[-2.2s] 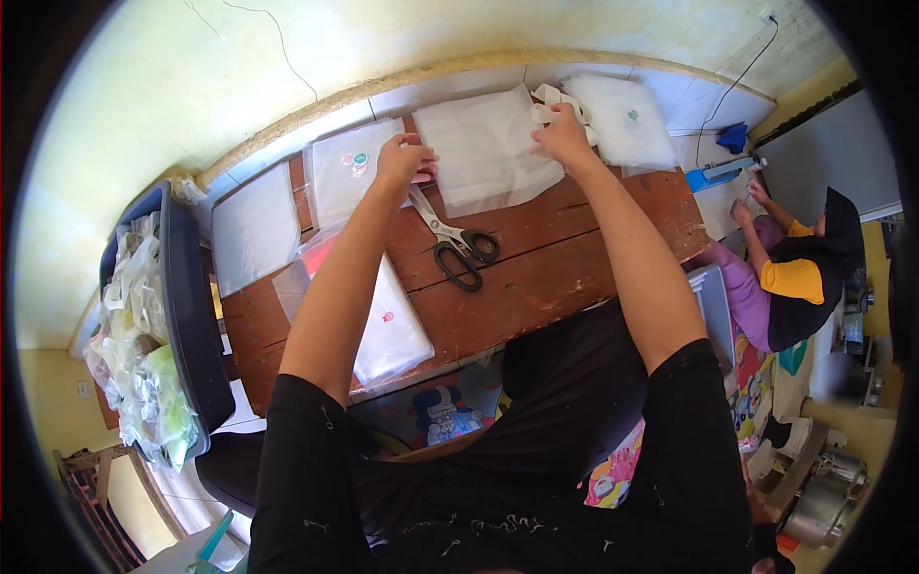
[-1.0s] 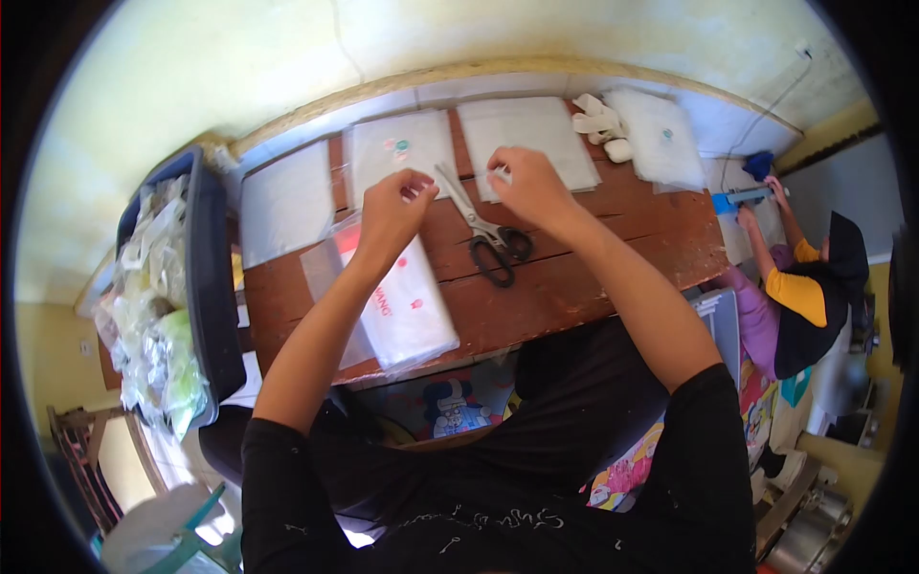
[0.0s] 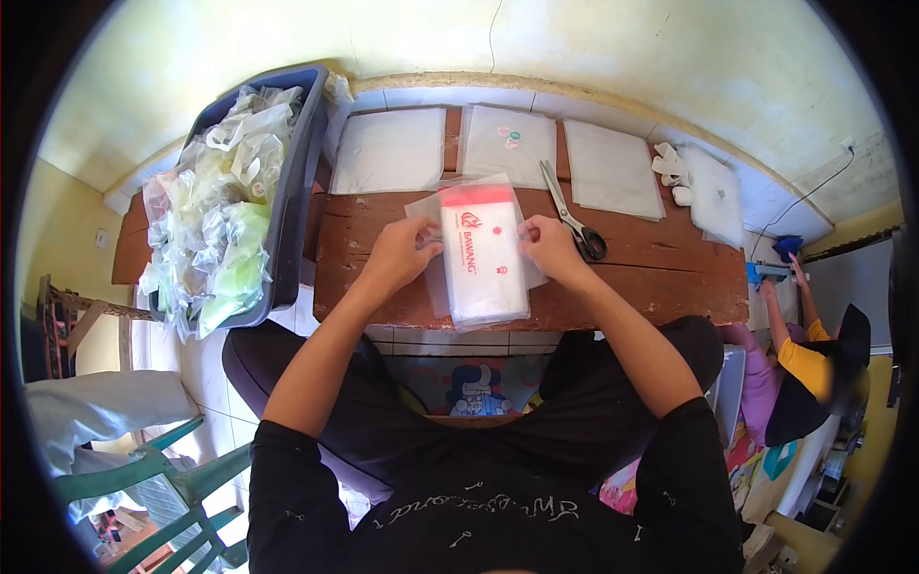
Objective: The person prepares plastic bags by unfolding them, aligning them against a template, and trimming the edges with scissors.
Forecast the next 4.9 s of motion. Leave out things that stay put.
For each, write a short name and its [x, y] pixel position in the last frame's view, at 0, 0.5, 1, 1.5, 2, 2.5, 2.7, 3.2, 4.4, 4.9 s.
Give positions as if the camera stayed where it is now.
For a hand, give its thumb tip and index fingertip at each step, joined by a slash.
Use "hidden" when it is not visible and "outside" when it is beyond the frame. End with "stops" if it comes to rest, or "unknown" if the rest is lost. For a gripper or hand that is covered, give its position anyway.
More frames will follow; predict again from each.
clear plastic sheet: [477, 250] [479, 262] [469, 216] [410, 182] [389, 148] stops
left hand: [439, 250]/[435, 228] [437, 212]/[443, 216] [400, 183]/[416, 188] [362, 161]/[354, 144] [345, 136]/[342, 128] [372, 137]/[369, 126] [427, 170]/[426, 163] [484, 325]/[479, 301] [479, 302]/[478, 296] [476, 303]/[480, 302]
right hand: [518, 245]/[521, 233] [528, 222]/[522, 216] [531, 193]/[528, 190] [472, 160]/[470, 161] [431, 132]/[437, 129] [446, 145]/[453, 139] [483, 195]/[489, 186] [511, 304]/[512, 291] [498, 316]/[494, 309] [499, 308]/[498, 307]

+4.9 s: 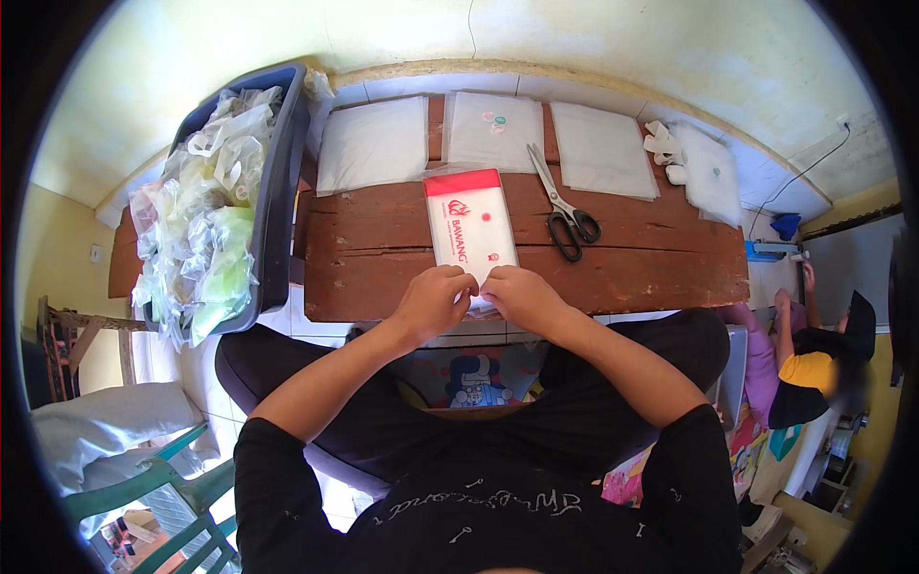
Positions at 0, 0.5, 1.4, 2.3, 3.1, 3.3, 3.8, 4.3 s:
red and white Bawang bag pack: [471, 234] [471, 235] [449, 252] [418, 239] [416, 242] [415, 241] [423, 236] [431, 235]
left hand: [467, 293]/[471, 292] [468, 295]/[473, 292] [503, 326]/[500, 307] [480, 273]/[476, 254] [480, 274]/[475, 253] [483, 272]/[472, 221] [474, 270]/[467, 194] [472, 273]/[470, 201]
right hand: [491, 298]/[490, 296] [493, 306]/[492, 300] [503, 302]/[504, 293] [496, 235]/[496, 228] [480, 236]/[482, 237] [481, 231]/[483, 233] [503, 215]/[504, 221] [509, 222]/[513, 226]

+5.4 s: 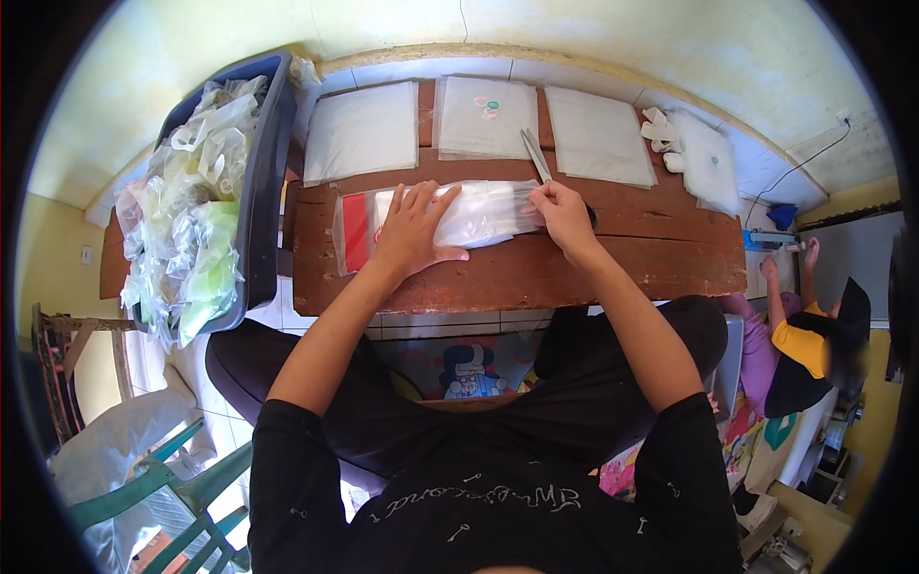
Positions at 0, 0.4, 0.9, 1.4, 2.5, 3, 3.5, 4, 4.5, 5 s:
clear plastic bag: [503, 210] [498, 214] [494, 216] [497, 216] [508, 216] [534, 207] [550, 166] [536, 148] [514, 207] [471, 201]
left hand: [465, 258]/[456, 188] [468, 255]/[472, 198] [476, 259]/[506, 242] [475, 270]/[502, 252] [498, 249]/[496, 201] [498, 249]/[495, 206] [497, 238]/[489, 194] [416, 158]/[443, 146] [435, 187]/[467, 200] [387, 171]/[365, 137]
right hand: [532, 191]/[530, 199] [514, 204]/[514, 214] [507, 210]/[508, 219] [512, 204]/[517, 210] [537, 205]/[524, 209] [578, 179]/[563, 186] [612, 144]/[581, 132] [645, 158]/[596, 108] [618, 193]/[544, 166] [538, 189]/[531, 196]

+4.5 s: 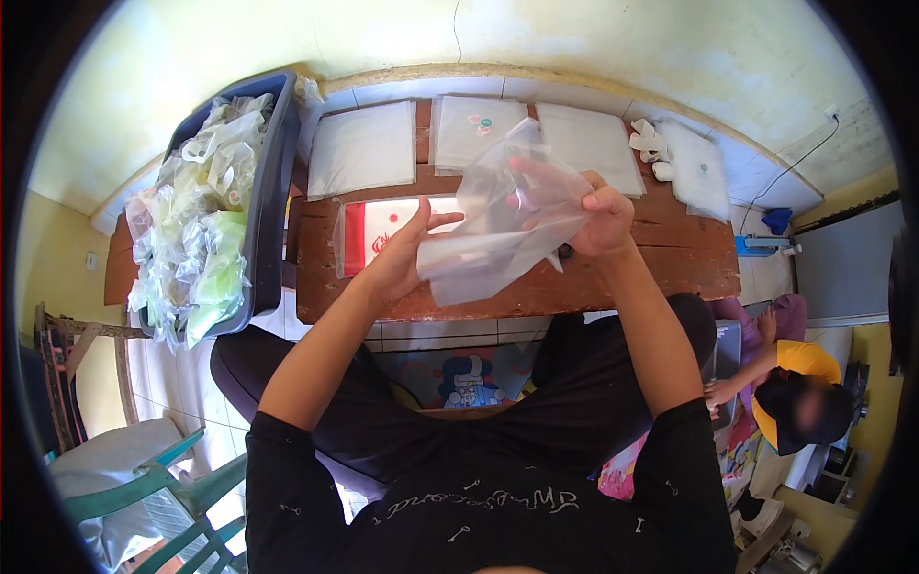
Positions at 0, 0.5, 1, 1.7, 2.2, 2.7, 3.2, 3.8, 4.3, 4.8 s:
clear plastic bag: [503, 215] [465, 212] [458, 217] [479, 234] [462, 211] [440, 227] [460, 207] [461, 245] [462, 240] [456, 245]
left hand: [430, 199]/[461, 212] [386, 185]/[365, 153] [400, 187]/[374, 127] [418, 202]/[422, 202] [407, 196]/[409, 187] [390, 202]/[397, 203] [361, 153]/[387, 149] [418, 228]/[418, 221] [414, 215]/[414, 219] [406, 212]/[412, 223]
right hand: [598, 197]/[528, 176] [527, 199]/[521, 207] [531, 183]/[518, 180] [537, 180]/[532, 179] [527, 180]/[521, 170] [519, 190]/[511, 189] [521, 180]/[523, 162] [513, 211]/[519, 186] [515, 214]/[521, 178] [485, 246]/[479, 233]

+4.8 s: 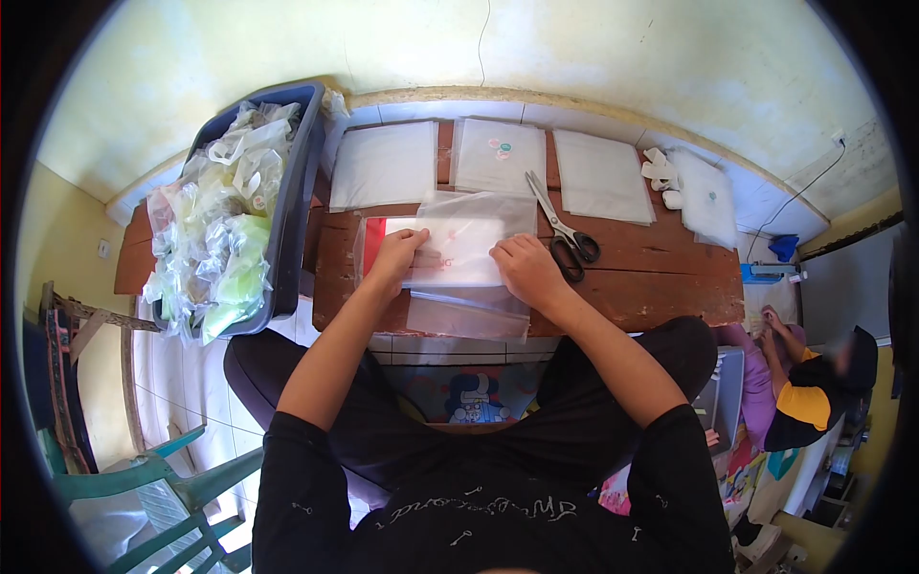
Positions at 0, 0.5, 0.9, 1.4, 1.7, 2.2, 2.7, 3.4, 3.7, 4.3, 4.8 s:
clear plastic bag: [472, 264] [471, 267] [469, 278] [459, 286] [453, 296] [450, 292] [452, 288] [454, 235] [460, 230] [469, 232] [481, 258]
left hand: [426, 230]/[431, 241] [409, 212]/[429, 235] [414, 237]/[428, 235] [432, 239]/[433, 239] [428, 235]/[429, 235] [424, 229]/[426, 233] [444, 230]/[447, 231] [406, 187]/[411, 185] [406, 184]/[410, 182] [412, 193]/[415, 193] [426, 222]/[426, 224]
right hand: [501, 267]/[495, 254] [499, 263]/[493, 255] [504, 277]/[496, 266] [499, 302]/[493, 295] [481, 338]/[476, 332] [463, 346]/[454, 335] [471, 301]/[470, 274] [529, 221]/[520, 212] [539, 211]/[531, 188] [549, 200]/[544, 187] [537, 217]/[542, 201]

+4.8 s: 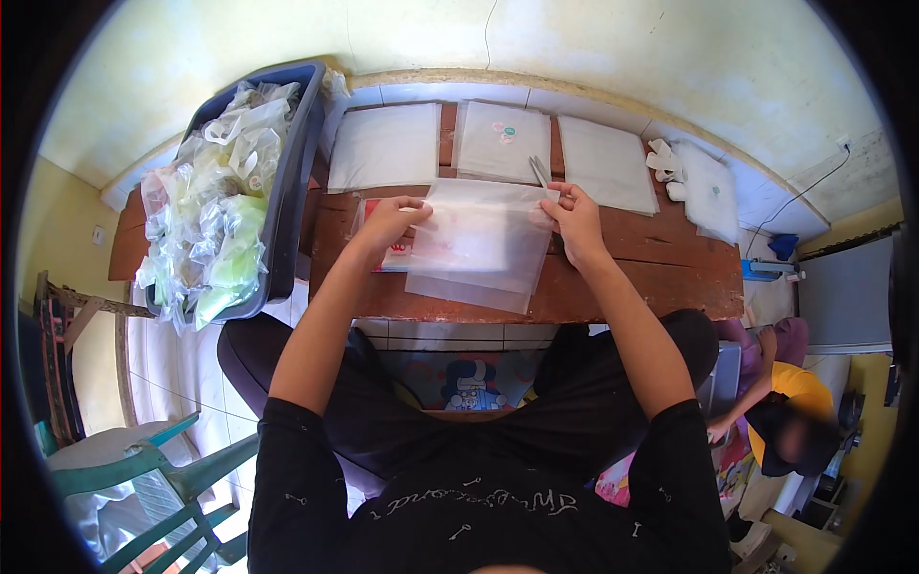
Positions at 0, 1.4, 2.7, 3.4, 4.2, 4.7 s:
clear plastic bag: [482, 243] [471, 251] [472, 267] [472, 288] [478, 280] [478, 277]
left hand: [428, 205]/[427, 207] [421, 232]/[419, 213] [423, 239]/[431, 222] [440, 250]/[457, 240] [424, 249]/[438, 233] [419, 242]/[430, 227]
right hand: [541, 202]/[546, 186] [532, 241]/[539, 205] [518, 222]/[524, 196] [494, 235]/[490, 219] [509, 221]/[507, 210] [515, 214]/[512, 204]

